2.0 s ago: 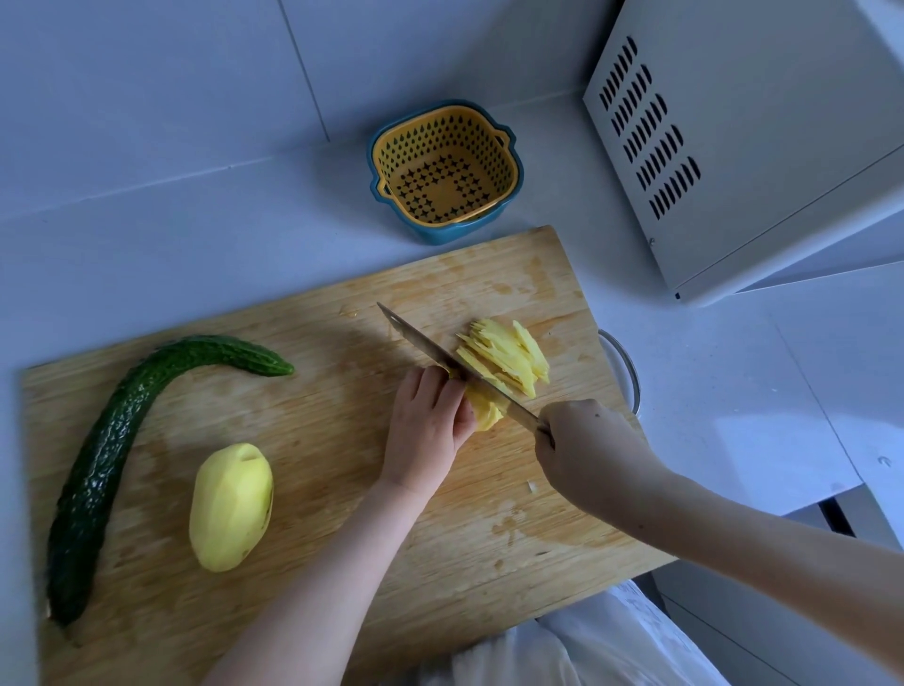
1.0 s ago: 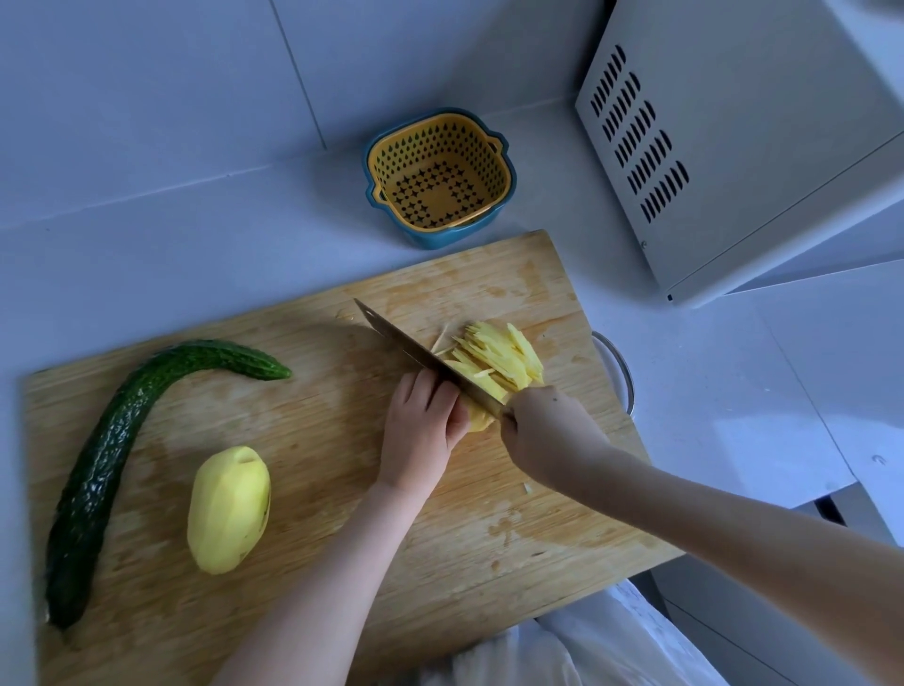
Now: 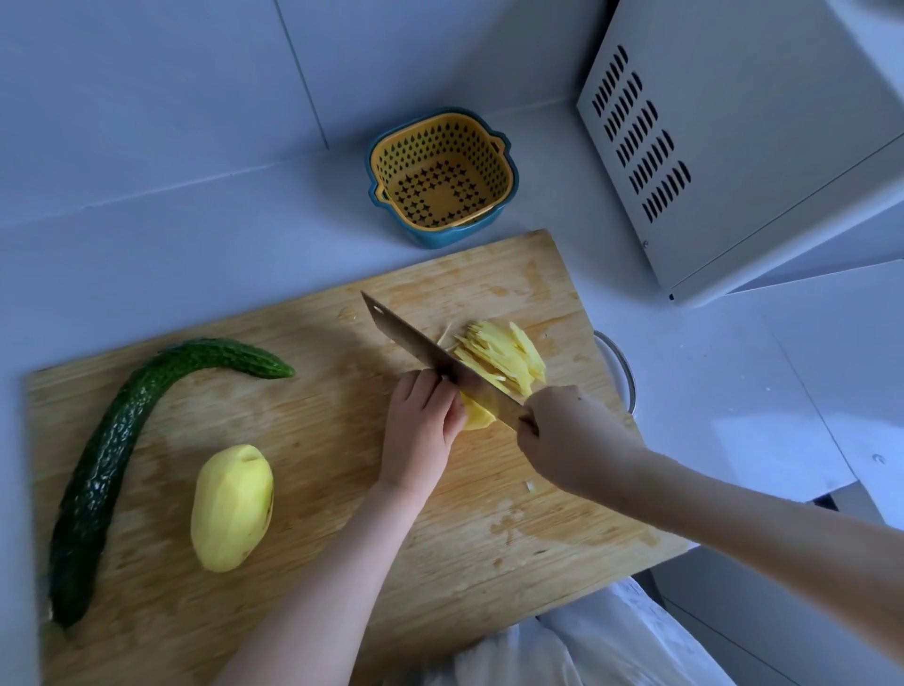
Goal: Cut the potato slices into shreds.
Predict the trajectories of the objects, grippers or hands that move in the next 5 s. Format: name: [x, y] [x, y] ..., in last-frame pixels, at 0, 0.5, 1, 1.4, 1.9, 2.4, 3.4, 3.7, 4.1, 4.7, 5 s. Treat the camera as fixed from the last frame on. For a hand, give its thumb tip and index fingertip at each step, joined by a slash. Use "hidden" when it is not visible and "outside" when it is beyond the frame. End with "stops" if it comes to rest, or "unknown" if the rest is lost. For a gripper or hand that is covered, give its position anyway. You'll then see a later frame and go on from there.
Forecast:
cleaver with wooden handle: [463, 379] [455, 375] [475, 355] [461, 384] [472, 380] [444, 375] [446, 382] [456, 389] [461, 378] [457, 391] [452, 391]
left hand: [452, 387]/[451, 396] [456, 392]/[449, 394] [450, 393]/[447, 404] [448, 399]/[439, 401] [447, 399]/[444, 398] [446, 397]/[443, 392] [442, 397]/[436, 397] [445, 399]/[438, 398] [431, 404]/[430, 406] stops
right hand: [521, 413]/[535, 442] [509, 417]/[519, 441] [527, 388]/[544, 406] [515, 402]/[545, 412] [528, 412]/[546, 442] [492, 405]/[510, 428] [494, 414]/[508, 438] [505, 425]/[519, 447] [513, 418]/[535, 448] [510, 429]/[524, 452] [505, 427]/[520, 452]

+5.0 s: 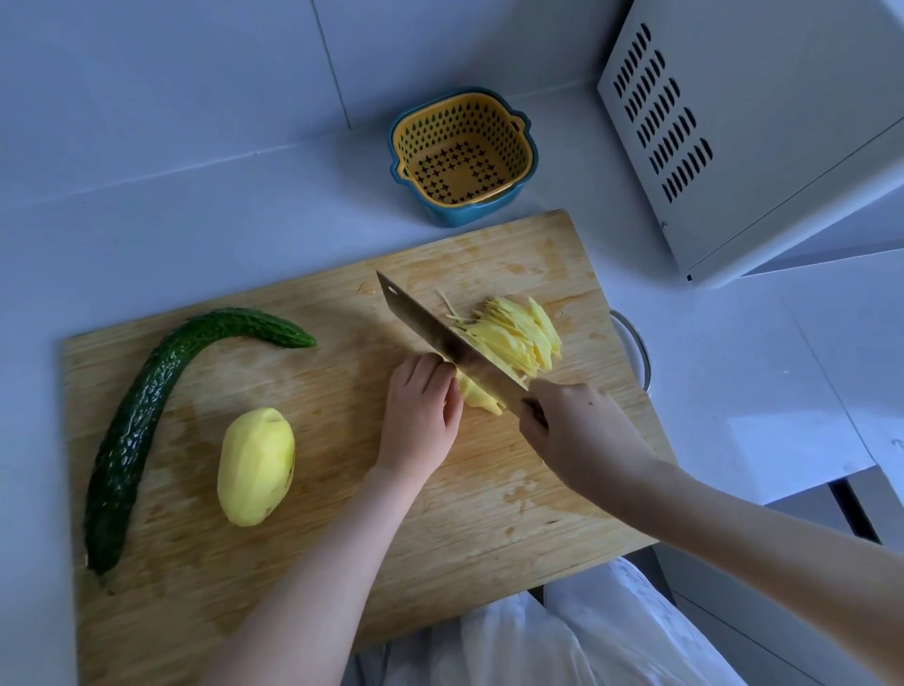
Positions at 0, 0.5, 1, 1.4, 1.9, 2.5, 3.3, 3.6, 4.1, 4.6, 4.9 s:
cleaver with wooden handle: [469, 361] [454, 357] [453, 362] [450, 354] [468, 356] [452, 362] [446, 376] [443, 378] [439, 377] [440, 384] [440, 395]
left hand: [448, 375]/[449, 375] [447, 376]/[449, 376] [444, 385]/[446, 381] [437, 383]/[445, 383] [424, 385]/[424, 382] [423, 388]/[428, 390] [422, 392]/[429, 395] [421, 392]/[427, 396] [425, 391]/[424, 395] [414, 399]/[419, 401] [407, 406]/[415, 403]
right hand: [520, 397]/[535, 421] [507, 391]/[526, 420] [499, 403]/[516, 425] [493, 391]/[510, 415] [521, 398]/[545, 426] [503, 401]/[519, 421] [502, 410]/[516, 429] [497, 411]/[512, 430] [495, 412]/[509, 431] [494, 416]/[506, 435] [498, 424]/[513, 441]

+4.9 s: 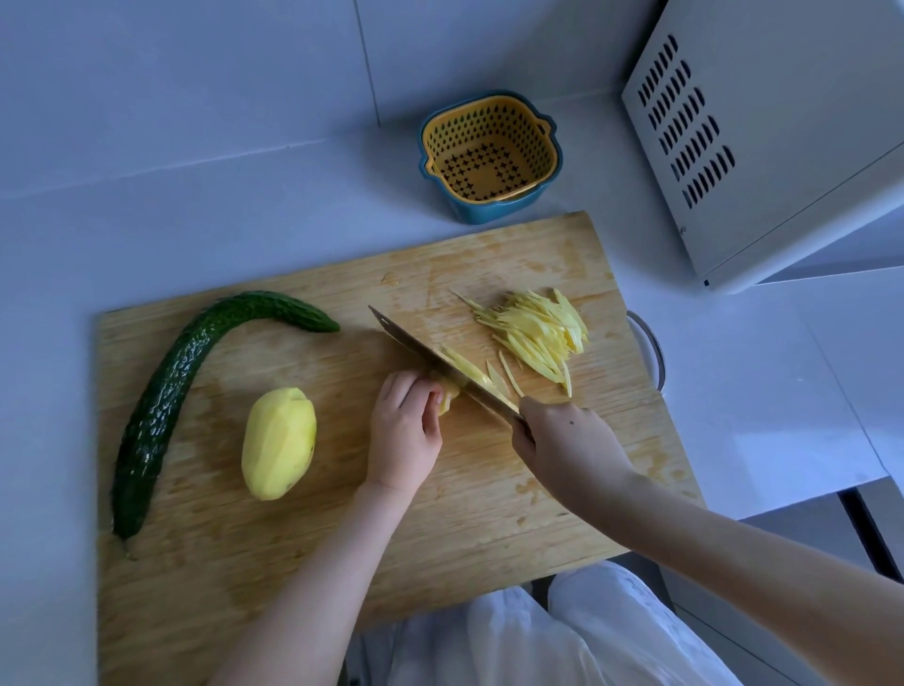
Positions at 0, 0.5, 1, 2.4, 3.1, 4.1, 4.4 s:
cleaver with wooden handle: [460, 382] [460, 388] [461, 391] [462, 400] [465, 410] [461, 417] [458, 422]
left hand: [425, 394]/[433, 392] [424, 396]/[433, 394] [426, 393]/[435, 394] [421, 404]/[425, 407] [415, 411]/[419, 411] [406, 413]/[414, 414] [402, 414]/[413, 416]
right hand: [516, 413]/[529, 430] [517, 421]/[532, 441] [518, 428]/[533, 446] [521, 439]/[534, 459] [520, 446]/[535, 468] [519, 457]/[538, 481] [517, 457]/[536, 481]

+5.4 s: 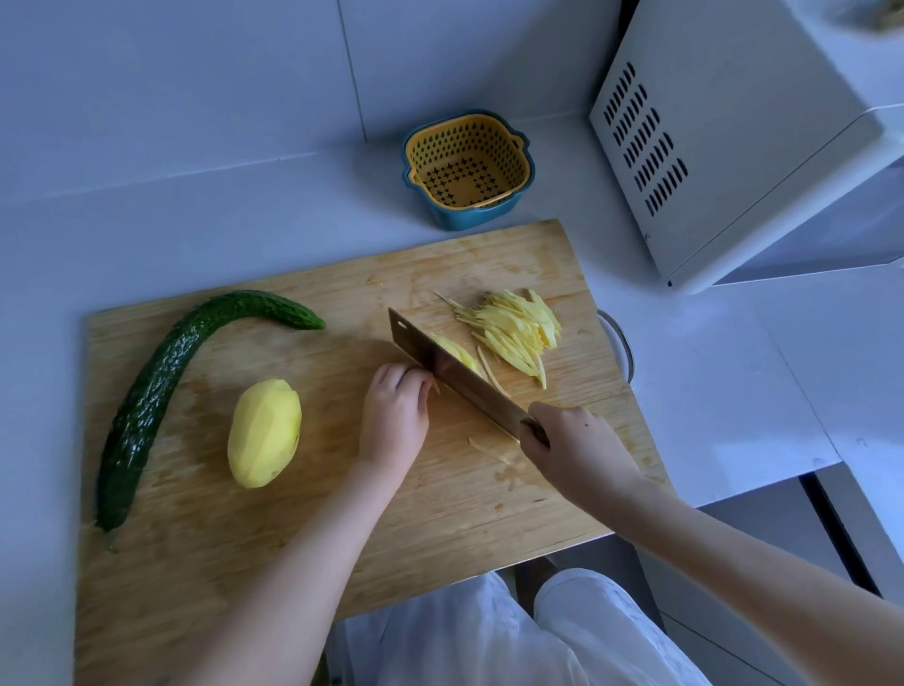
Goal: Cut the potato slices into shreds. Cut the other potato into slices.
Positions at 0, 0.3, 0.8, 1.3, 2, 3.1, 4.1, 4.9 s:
cleaver with wooden handle: [472, 388] [518, 345] [522, 375] [523, 388] [517, 389] [531, 466] [530, 354] [452, 386]
bunch of potato slices and shreds: [500, 341] [506, 338] [524, 335] [524, 316] [522, 312] [504, 329] stops
whole peeled potato: [264, 433] [264, 433] [264, 433] [264, 433] [264, 433] [264, 433] [328, 410] [381, 413]
left hand: [417, 391]/[425, 386] [452, 356]/[459, 356] [475, 279]/[461, 274] [538, 333]/[537, 272] [549, 319]/[527, 260] [348, 308]/[360, 327] [364, 384]/[311, 375] [414, 395]/[352, 379]
right hand: [520, 418]/[538, 441] [574, 393]/[597, 414] [607, 425]/[624, 401] [621, 386]/[610, 370] [621, 384]/[610, 367] [611, 458]/[645, 451] [641, 361]/[630, 358] [500, 417]/[519, 440]

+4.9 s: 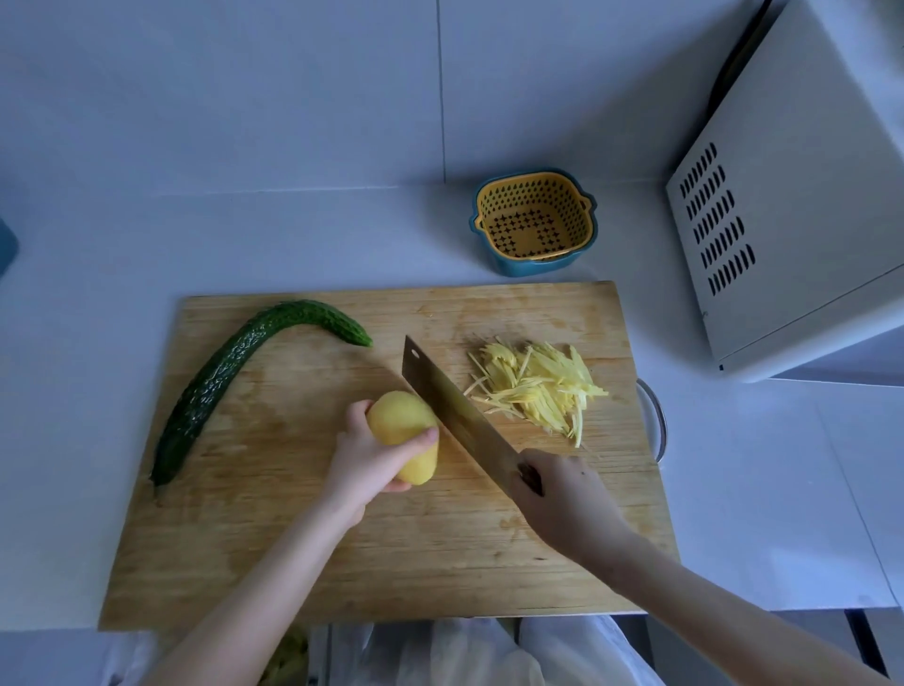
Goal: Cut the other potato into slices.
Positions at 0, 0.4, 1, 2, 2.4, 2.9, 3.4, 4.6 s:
cleaver with wooden handle: [472, 427] [469, 428] [445, 422] [428, 435] [415, 420] [411, 414] [412, 417] [426, 426]
left hand: [435, 428]/[384, 399] [432, 411]/[396, 399] [421, 411]/[388, 392] [415, 418]/[388, 416] stops
right hand: [512, 467]/[525, 495] [504, 473]/[517, 499] [493, 465]/[505, 488] [495, 497]/[504, 515] [479, 495]/[483, 483] [451, 459]/[440, 445] [443, 496]/[422, 426] [475, 461]/[496, 496]

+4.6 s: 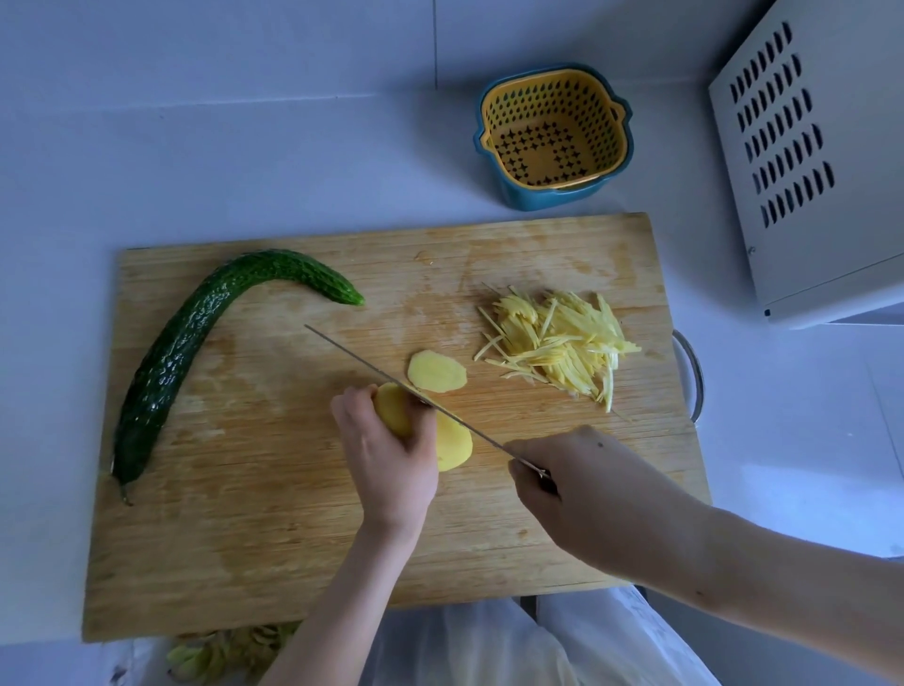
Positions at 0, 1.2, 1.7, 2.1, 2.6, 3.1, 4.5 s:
cleaver with wooden handle: [445, 412] [440, 407] [410, 393] [409, 396] [409, 397] [415, 396] [451, 416]
left hand: [419, 394]/[387, 389] [413, 394]/[386, 389] [403, 398]/[387, 396] [400, 399]/[384, 393] [399, 399]/[383, 394] [401, 398]/[384, 392] [406, 402]/[387, 400]
right hand: [509, 452]/[538, 495] [520, 453]/[545, 490] [468, 434]/[473, 453] [475, 463]/[441, 418] [478, 468]/[432, 417] [476, 466]/[437, 367] [538, 463]/[565, 488]

